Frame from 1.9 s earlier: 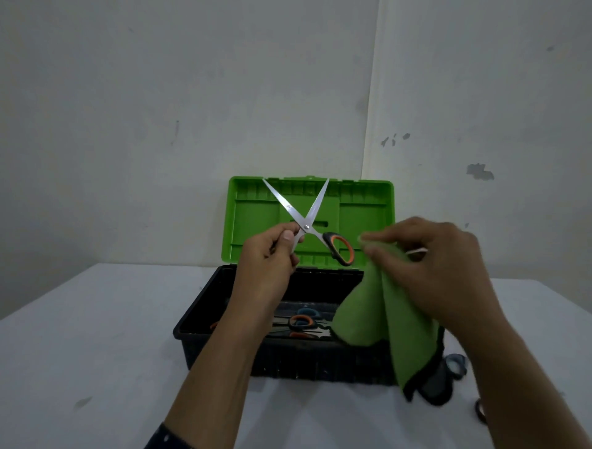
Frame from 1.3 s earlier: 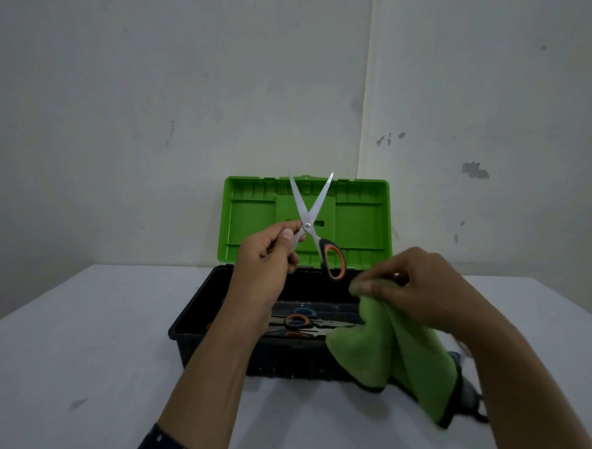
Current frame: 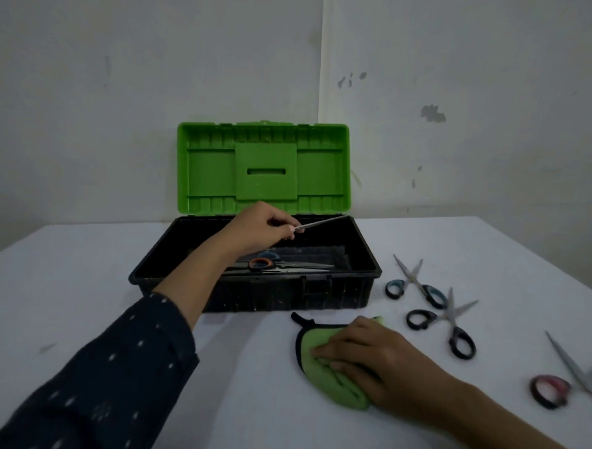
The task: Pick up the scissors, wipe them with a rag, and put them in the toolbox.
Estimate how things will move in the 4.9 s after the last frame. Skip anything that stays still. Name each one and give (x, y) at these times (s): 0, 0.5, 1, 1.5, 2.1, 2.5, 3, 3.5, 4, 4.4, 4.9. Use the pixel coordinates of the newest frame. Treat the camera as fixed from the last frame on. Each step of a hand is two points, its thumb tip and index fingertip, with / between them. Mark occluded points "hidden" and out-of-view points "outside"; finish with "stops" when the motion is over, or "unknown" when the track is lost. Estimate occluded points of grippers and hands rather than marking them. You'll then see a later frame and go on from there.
orange-and-black-handled scissors: (298, 228) (282, 262) (276, 260) (271, 258) stops
blue-and-black-handled scissors: (412, 280) (412, 280) (412, 280) (420, 280) (435, 224) (286, 170) (227, 198) (239, 176) (244, 178) (248, 178) (253, 179)
green rag with black trim: (335, 363) (338, 363) (397, 387) (479, 414) (501, 395) (413, 265) (308, 232) (303, 225) (281, 231) (283, 219) (275, 230)
left hand: (295, 230)/(305, 233) (277, 261)/(286, 260) (367, 248)/(376, 239) (412, 286)/(413, 274) (424, 237)/(436, 239) (284, 177)/(287, 176) (221, 202)/(219, 195) (232, 175)/(236, 173) (237, 176)/(240, 175) (241, 179)/(244, 178) (242, 182)/(246, 179)
right hand: (331, 359)/(315, 349) (332, 356)/(316, 346) (382, 366)/(375, 360) (461, 391)/(455, 390) (447, 335)/(438, 335) (366, 209)/(356, 213) (285, 179)/(285, 174) (291, 175)/(293, 168) (262, 191)/(264, 172) (270, 187)/(270, 172) (266, 191)/(263, 180)

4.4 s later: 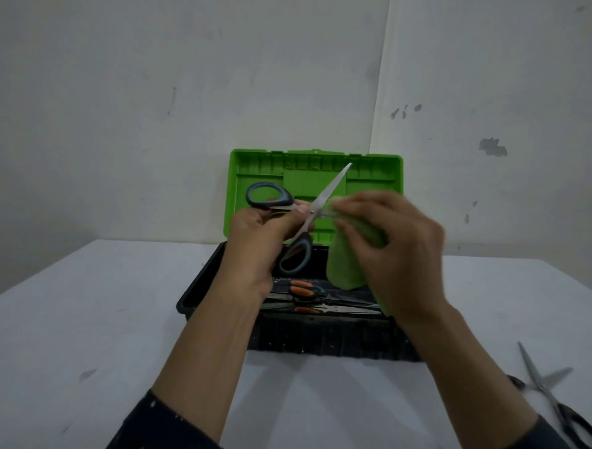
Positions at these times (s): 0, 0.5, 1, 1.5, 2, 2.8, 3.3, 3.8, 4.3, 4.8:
blue-and-black-handled scissors: (314, 210) (317, 212) (317, 215) (288, 210) (300, 228) (297, 234) (307, 233) (325, 221) (316, 228) (307, 229)
green rag with black trim: (352, 257) (341, 268) (340, 273) (371, 259) (327, 276) (376, 270) (373, 271) (376, 284) (372, 295) (399, 246)
left hand: (306, 211)/(310, 210) (307, 214)/(311, 211) (308, 215)/(312, 213) (278, 206)/(283, 205) (299, 218)/(306, 234) (289, 222)/(298, 228) (300, 224)/(304, 227) (279, 228)/(300, 223) (316, 240)/(318, 230) (307, 237)/(306, 233)
right hand: (339, 222)/(340, 205) (333, 226)/(330, 214) (338, 233)/(334, 221) (357, 224)/(353, 213) (323, 241)/(309, 230) (373, 226)/(361, 212) (354, 229)/(349, 216) (360, 237)/(356, 229) (345, 252)/(343, 251) (375, 213)/(384, 201)

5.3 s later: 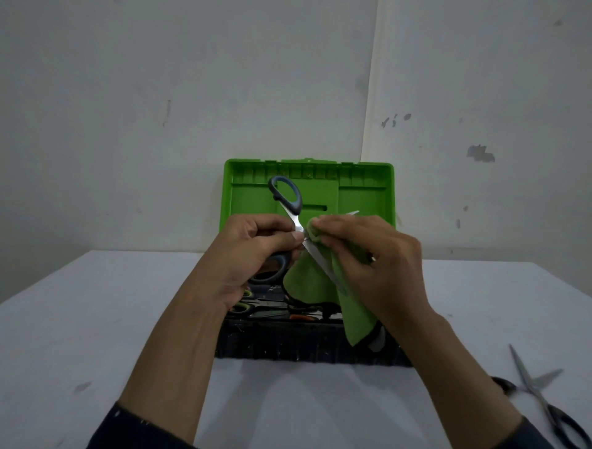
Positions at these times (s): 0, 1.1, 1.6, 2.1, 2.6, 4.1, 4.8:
blue-and-black-handled scissors: (302, 232) (298, 236) (289, 231) (290, 226) (282, 213) (312, 231) (303, 218)
green rag with black trim: (335, 282) (323, 287) (323, 298) (329, 300) (357, 295) (336, 286) (364, 304)
left hand: (303, 241)/(303, 238) (299, 242)/(299, 242) (287, 233)/(288, 234) (286, 227)/(284, 225) (279, 219)/(279, 216) (308, 235)/(306, 239) (299, 225)/(302, 229)
right hand: (326, 236)/(319, 219) (319, 243)/(314, 232) (304, 258)/(296, 248) (303, 255)/(299, 244) (347, 230)/(339, 227) (323, 234)/(323, 219) (322, 252)/(327, 238)

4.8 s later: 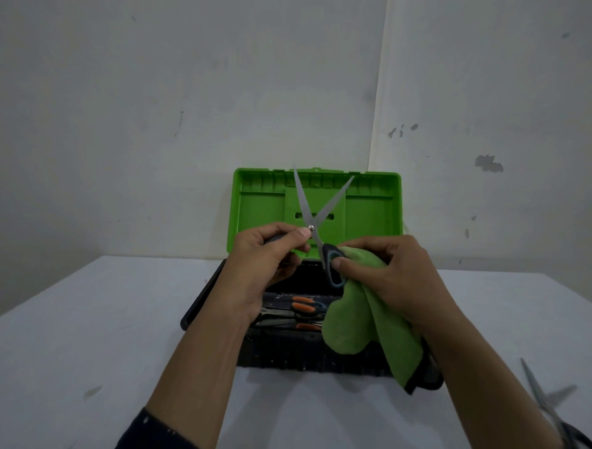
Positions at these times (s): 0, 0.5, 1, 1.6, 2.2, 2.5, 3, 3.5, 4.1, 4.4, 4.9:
blue-and-black-handled scissors: (312, 228) (312, 249) (308, 237) (297, 230) (306, 244) (303, 236) (306, 232) (340, 266) (338, 320) (316, 312) (316, 312)
black-handled scissors: (545, 404) (545, 404) (545, 404) (545, 404) (545, 404) (545, 404) (545, 404) (545, 404) (545, 404) (545, 404) outside
green rag with black trim: (372, 315) (390, 307) (325, 299) (330, 319) (409, 311) (394, 319) (375, 337) outside outside outside outside
left hand: (308, 235)/(310, 238) (307, 241)/(313, 253) (304, 231)/(314, 241) (292, 224)/(305, 228) (300, 235)/(314, 240) (298, 225)/(313, 232) (304, 222)/(321, 230) (340, 274)/(340, 273) (340, 319)/(340, 313) (415, 315)/(419, 298) (540, 409)/(527, 399)
right hand: (330, 262)/(335, 248) (358, 241)/(359, 232) (315, 260)/(316, 241) (302, 280)/(294, 266) (374, 248)/(371, 238) (343, 263)/(341, 256) (321, 279)/(322, 274) (402, 417)/(390, 397) outside/(371, 437) outside/(413, 444) outside

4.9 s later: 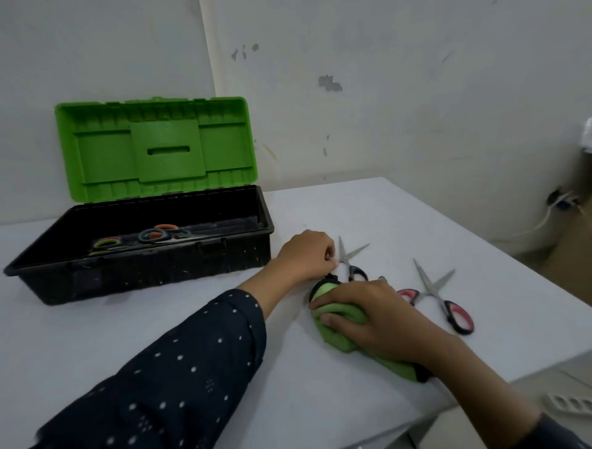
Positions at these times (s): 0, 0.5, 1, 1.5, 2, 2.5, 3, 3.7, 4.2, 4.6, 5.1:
black-handled scissors: (344, 259) (321, 207) (157, 143) (84, 142) (91, 133) (77, 138) (82, 137) (95, 148) (102, 152) (87, 155) (88, 156)
green rag with black trim: (350, 329) (356, 317) (249, 207) (167, 221) (161, 220) (170, 189) (150, 191) (172, 186) (162, 197) (179, 204) (185, 183)
left hand: (336, 262)/(332, 259) (312, 216)/(314, 211) (157, 151)/(156, 146) (78, 148)/(71, 137) (94, 140)/(94, 138) (87, 144)/(83, 140) (90, 144)/(89, 138) (103, 155)/(99, 149) (107, 159)/(109, 154) (93, 161)/(94, 157) (93, 160)/(94, 165)
right hand: (324, 317)/(310, 307) (319, 286)/(306, 278) (188, 162)/(195, 157) (115, 173)/(125, 181) (113, 169)/(121, 176) (138, 125)/(170, 135) (138, 142)/(131, 131) (155, 143)/(147, 130) (140, 158)/(128, 146) (164, 158)/(155, 149) (162, 140)/(151, 130)

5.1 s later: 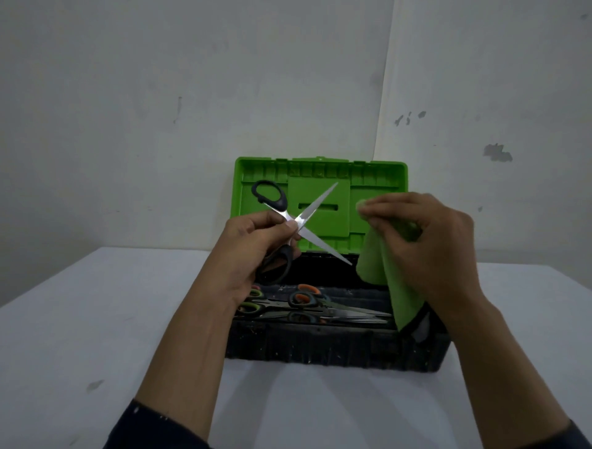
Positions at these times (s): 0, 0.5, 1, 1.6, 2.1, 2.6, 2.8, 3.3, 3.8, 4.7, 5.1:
black-handled scissors: (298, 225) (311, 240) (311, 245) (305, 243) (312, 250) (322, 234) (320, 232) (316, 230) (314, 232) (298, 224) (303, 223)
green rag with black trim: (390, 270) (375, 276) (376, 281) (387, 277) (374, 283) (386, 309) (384, 309) (385, 268) (378, 270) (358, 298) (339, 292)
left hand: (297, 228)/(296, 233) (307, 239)/(308, 243) (306, 243)/(309, 243) (301, 243)/(302, 241) (306, 242)/(301, 242) (314, 242)/(315, 235) (318, 237)/(316, 233) (314, 232)/(313, 228) (312, 236)/(314, 230) (293, 227)/(292, 222) (299, 224)/(299, 217)
right hand: (372, 217)/(365, 207) (363, 221)/(356, 208) (375, 230)/(368, 219) (379, 217)/(373, 206) (350, 242)/(346, 233) (345, 262)/(345, 257) (345, 266)/(343, 260) (360, 216)/(358, 194) (364, 219)/(359, 200) (345, 259)/(324, 254) (331, 245)/(313, 234)

